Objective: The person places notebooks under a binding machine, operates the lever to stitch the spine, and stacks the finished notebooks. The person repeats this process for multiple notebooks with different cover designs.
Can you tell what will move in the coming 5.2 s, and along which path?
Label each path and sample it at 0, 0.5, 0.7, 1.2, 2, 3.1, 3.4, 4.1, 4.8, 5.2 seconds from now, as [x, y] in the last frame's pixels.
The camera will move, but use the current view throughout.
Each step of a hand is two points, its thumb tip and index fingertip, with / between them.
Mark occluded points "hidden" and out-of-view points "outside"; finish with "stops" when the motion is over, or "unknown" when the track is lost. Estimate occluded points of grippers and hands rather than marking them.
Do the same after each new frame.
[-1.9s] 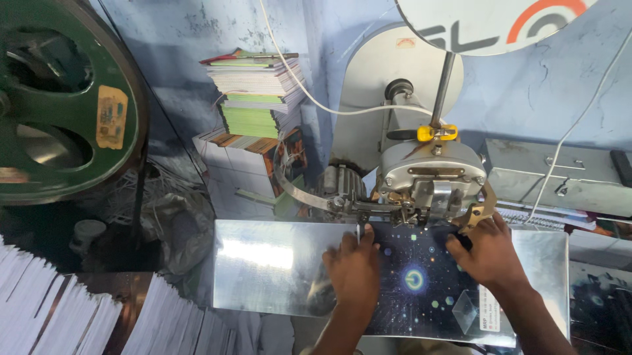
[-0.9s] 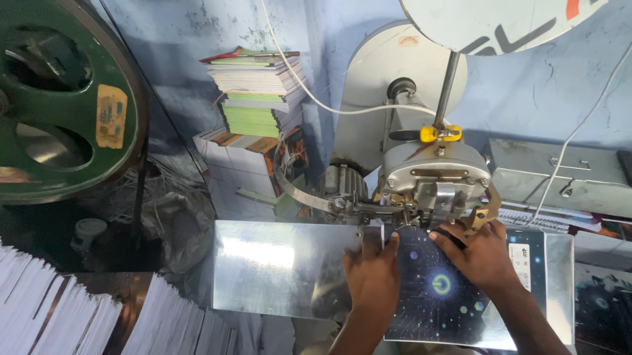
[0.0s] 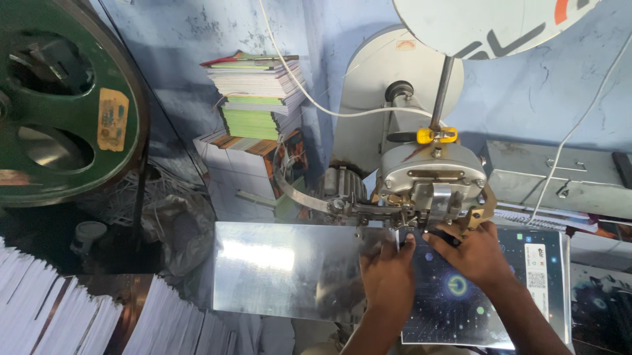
left hand: [406, 257]/[412, 240] [412, 258]/[415, 240] [412, 258]/[416, 240] [412, 260]/[416, 240] [412, 260]/[415, 241] [412, 258]/[414, 240] [411, 260]/[414, 240] [413, 261]/[415, 241] [412, 260]/[414, 240] [419, 265]/[422, 241]
right hand: [429, 243]/[432, 230] [432, 241]/[435, 231] [433, 241]/[436, 230] [433, 241]/[438, 230] [435, 243]/[437, 228] [435, 242]/[440, 224] [435, 243]/[436, 227] [438, 245]/[440, 232] [438, 243]/[439, 226] [448, 252]/[453, 228]

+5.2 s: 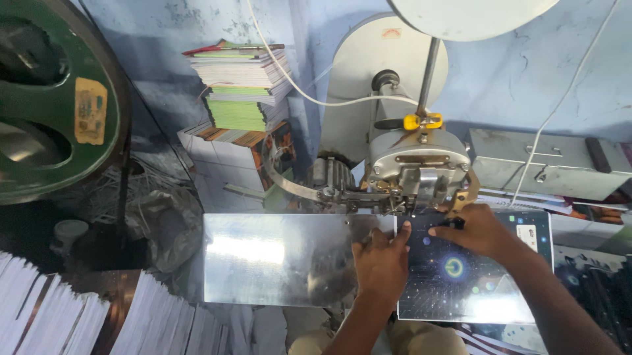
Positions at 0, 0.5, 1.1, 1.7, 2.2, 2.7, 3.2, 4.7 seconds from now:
dark space-patterned notebook with a blue face on the front cover: [474, 266] [479, 268] [502, 268] [526, 257] [575, 229] [604, 188] outside [556, 246]
left hand: [405, 249]/[408, 226] [410, 255]/[413, 226] [413, 258]/[396, 234] [414, 259]/[396, 236] [416, 261]/[398, 237] [415, 259]/[399, 240] [414, 258]/[400, 245] [489, 236]/[494, 253]
right hand: [433, 236]/[437, 213] [495, 251]/[481, 208] [519, 245]/[509, 217] [563, 227]/[565, 217] outside outside outside [517, 266]/[516, 233]

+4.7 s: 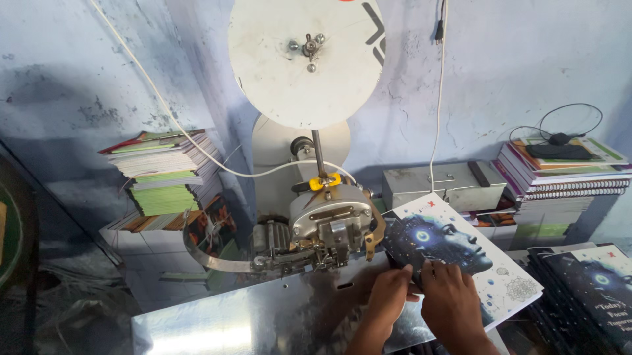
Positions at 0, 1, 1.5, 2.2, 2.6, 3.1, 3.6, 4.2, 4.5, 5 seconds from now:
dark space-patterned notebook with a blue face on the front cover: [459, 264] [457, 269] [465, 273] [544, 317] [535, 339] [497, 331] [480, 306] [479, 304] [470, 300] [470, 300]
left hand: [409, 269]/[418, 282] [409, 271]/[414, 284] [413, 277]/[419, 288] [410, 281]/[415, 287] [411, 284]/[416, 289] [413, 286]/[417, 291] stops
right hand: [433, 291]/[425, 261] [485, 304]/[507, 304] [492, 330]/[498, 311] outside/[557, 340] outside outside [475, 347]/[477, 343] [473, 342]/[476, 338] [480, 334]/[484, 329] [494, 274]/[506, 264]

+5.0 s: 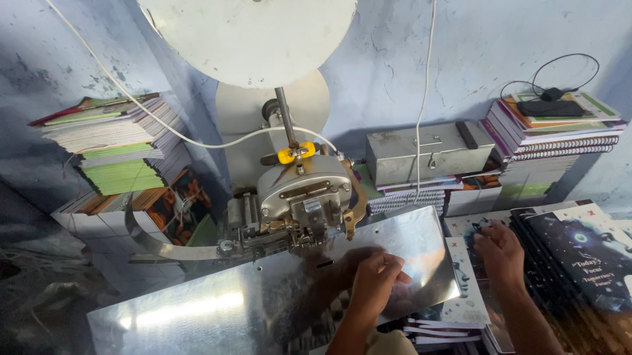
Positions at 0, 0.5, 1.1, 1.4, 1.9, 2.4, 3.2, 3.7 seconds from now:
left hand: [399, 260]/[404, 266] [399, 262]/[403, 267] [394, 271]/[398, 273] [361, 273]/[358, 266] [312, 276]/[310, 274] [312, 274]/[310, 273] [310, 276]/[308, 274] [285, 261]/[282, 249]
right hand: [480, 239]/[492, 227] [403, 227]/[404, 206] [394, 227]/[397, 210] [393, 228]/[397, 211] [393, 227]/[397, 211] [395, 225]/[397, 209] [395, 227]/[396, 212] [397, 218]/[397, 203]

